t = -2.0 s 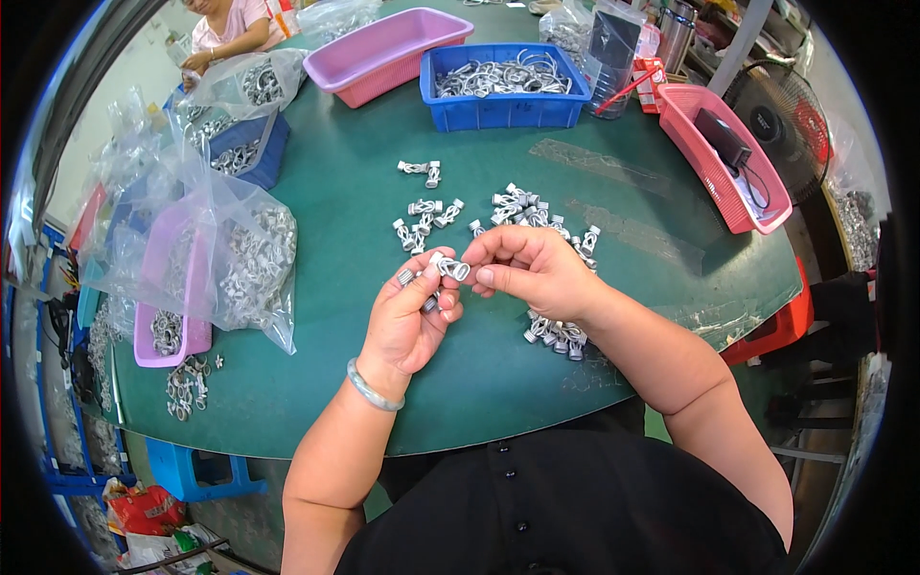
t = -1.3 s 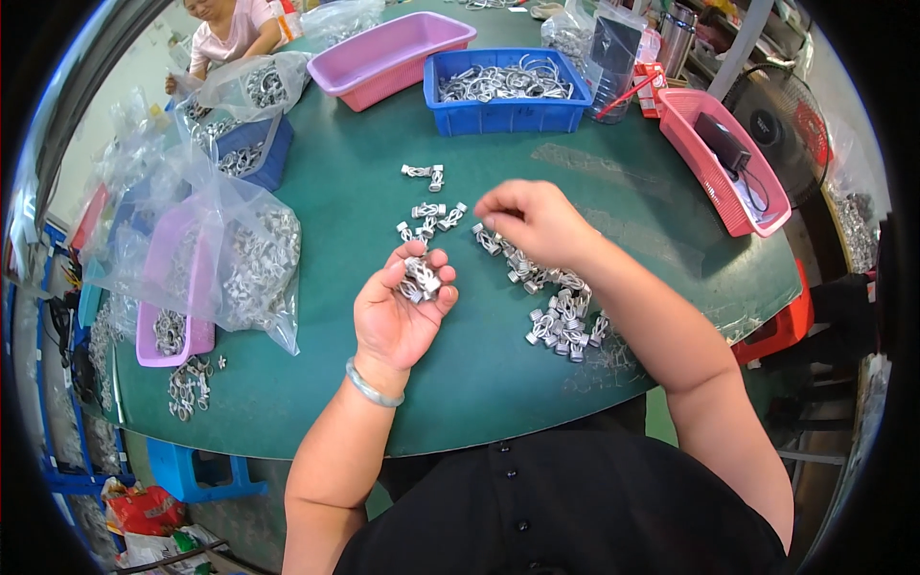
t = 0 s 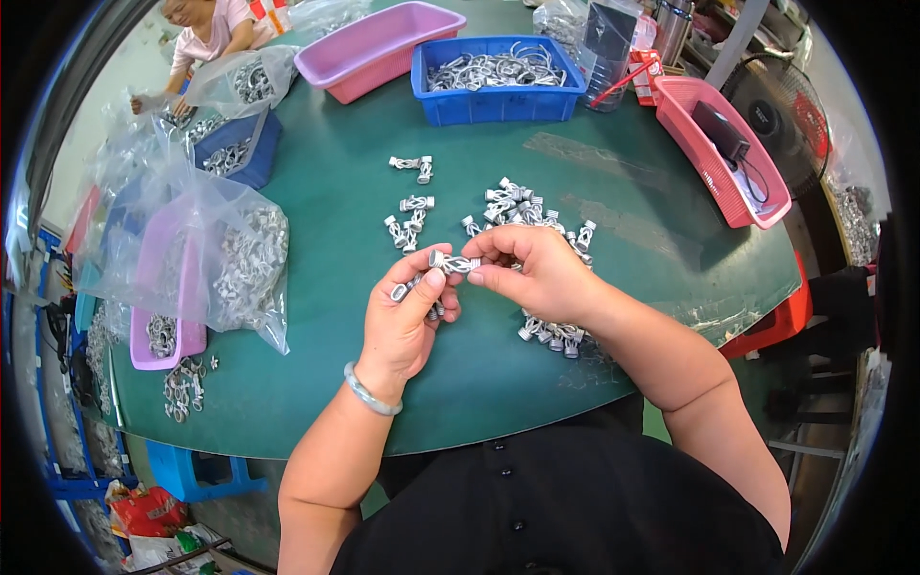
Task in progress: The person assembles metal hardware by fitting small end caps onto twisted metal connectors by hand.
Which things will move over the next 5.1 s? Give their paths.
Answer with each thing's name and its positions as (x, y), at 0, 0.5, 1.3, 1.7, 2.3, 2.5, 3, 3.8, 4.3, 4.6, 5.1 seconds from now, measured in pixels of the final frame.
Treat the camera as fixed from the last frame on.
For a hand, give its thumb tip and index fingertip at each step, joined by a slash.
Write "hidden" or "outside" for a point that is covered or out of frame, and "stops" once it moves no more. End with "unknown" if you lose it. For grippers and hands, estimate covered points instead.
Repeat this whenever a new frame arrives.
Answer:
left hand: (436, 271)/(447, 248) (438, 273)/(447, 248) (462, 291)/(461, 260) (448, 277)/(454, 257) (438, 272)/(454, 259) (435, 269)/(455, 261) (431, 271)/(453, 262) (430, 273)/(448, 273) (455, 286)/(454, 265) (465, 297)/(452, 255) (456, 287)/(454, 256)
right hand: (474, 276)/(468, 260) (478, 278)/(468, 254) (474, 279)/(469, 264) (471, 295)/(469, 283) (468, 307)/(469, 296) (468, 306)/(469, 299) (468, 306)/(470, 298) (474, 292)/(474, 296) (475, 284)/(472, 277) (486, 260)/(482, 243) (484, 270)/(481, 251)

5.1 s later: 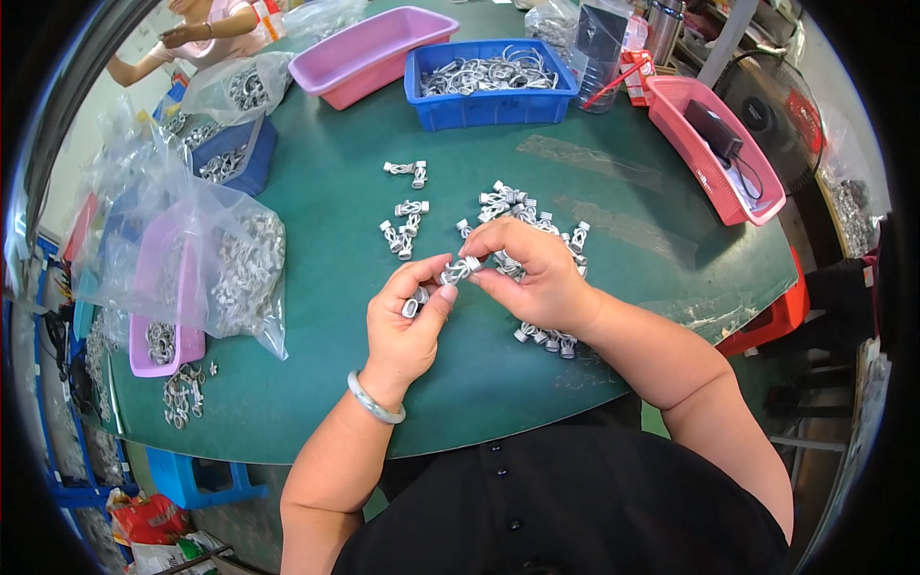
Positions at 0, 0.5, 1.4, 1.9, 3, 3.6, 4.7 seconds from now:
silver twisted connector: (460, 270) (460, 289) hidden hidden hidden hidden hidden
silver twisted connector: (411, 207) (411, 207) (414, 206) (440, 256) (449, 261) (453, 263) (452, 268)
left hand: (451, 290)/(449, 260) (456, 301)/(464, 272) (422, 273)/(430, 254) (409, 259)/(417, 246) (422, 271)/(427, 247) (433, 280)/(432, 251) (436, 280)/(435, 256)
right hand: (479, 273)/(476, 254) (475, 294)/(469, 276) (429, 211)/(417, 192) (465, 265)/(452, 234) (477, 274)/(477, 258) (484, 276)/(480, 256) (483, 276)/(478, 234)

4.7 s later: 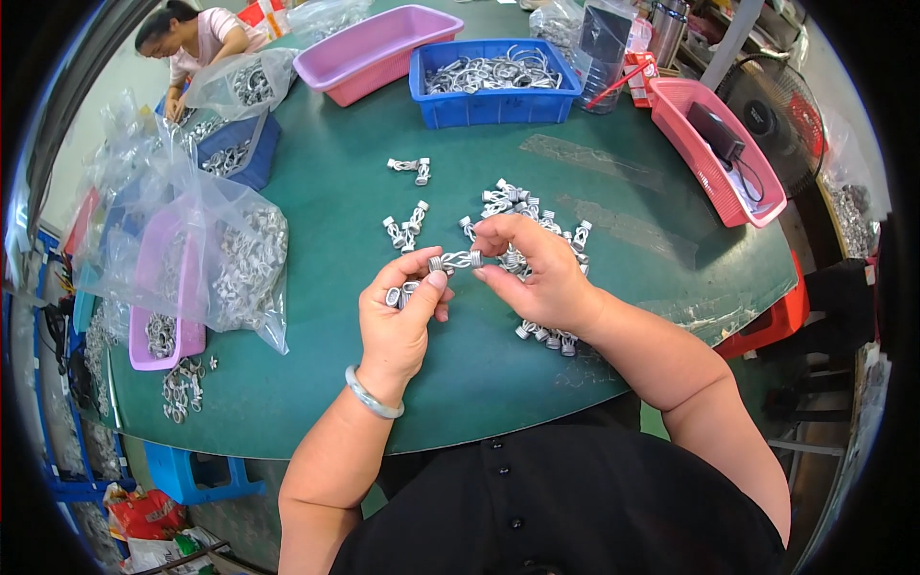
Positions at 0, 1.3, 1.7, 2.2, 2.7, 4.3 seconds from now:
bunch of silver twisted connectors: (402, 295) (407, 292) (87, 171) hidden hidden hidden
silver twisted connector: (392, 231) (392, 231) (392, 231) (392, 231) (396, 234) (439, 274)
silver twisted connector: (407, 239) (407, 239) (407, 239) (407, 239) (414, 241) (432, 270)
left hand: (438, 274)/(437, 249) (409, 263)/(411, 243) (118, 152)/(115, 134) (325, 200)/(320, 182) (405, 254)/(395, 242) (428, 289)/(433, 253)
right hand: (484, 271)/(481, 228) (485, 281)/(470, 265) (488, 264)/(479, 254) (476, 242)/(465, 227) (438, 242)/(414, 228) (462, 287)/(455, 270)

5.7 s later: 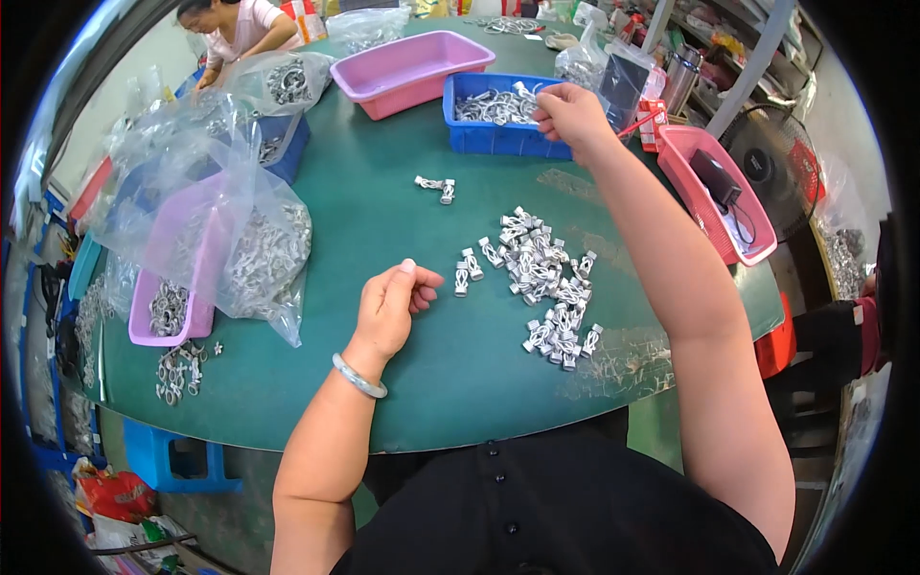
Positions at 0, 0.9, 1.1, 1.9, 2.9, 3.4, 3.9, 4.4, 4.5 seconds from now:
silver twisted connector: (428, 183) hidden hidden (447, 276) (454, 292) stops
left hand: (408, 264)/(436, 279) (415, 283)/(428, 271) (419, 280)/(428, 270) (441, 288)/(445, 264) (450, 302)/(455, 272) (444, 296)/(450, 267) (442, 293)/(449, 267) (448, 296)/(444, 258) (449, 296)/(443, 256)
right hand: (529, 105)/(528, 105) (464, 258)/(455, 255) (462, 267)/(462, 256) (454, 289)/(455, 284) (470, 298)/(461, 292) (481, 286)/(461, 280) (480, 288)/(465, 279) (476, 292)/(470, 279) (474, 297)/(471, 276)

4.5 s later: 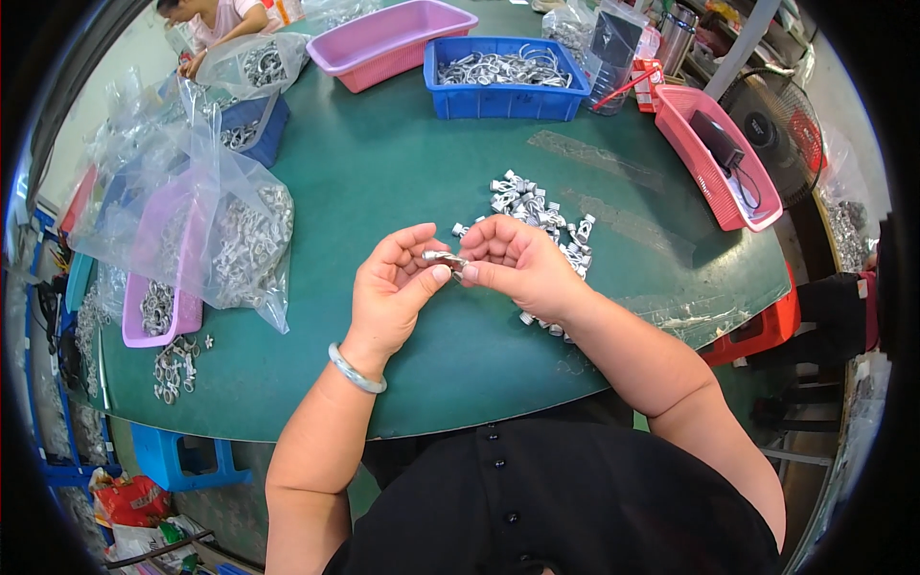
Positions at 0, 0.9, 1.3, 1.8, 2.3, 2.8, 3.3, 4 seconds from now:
silver twisted connector: (446, 260) (449, 259) (451, 260) (459, 272) (436, 263) (386, 262) (405, 270) (403, 268)
left hand: (441, 268)/(434, 225) (437, 265)/(429, 218) (438, 267)/(427, 225) (458, 289)/(445, 236) (429, 264)/(431, 244) (394, 240)/(398, 229) (419, 250)/(428, 244) (428, 260)/(436, 240)

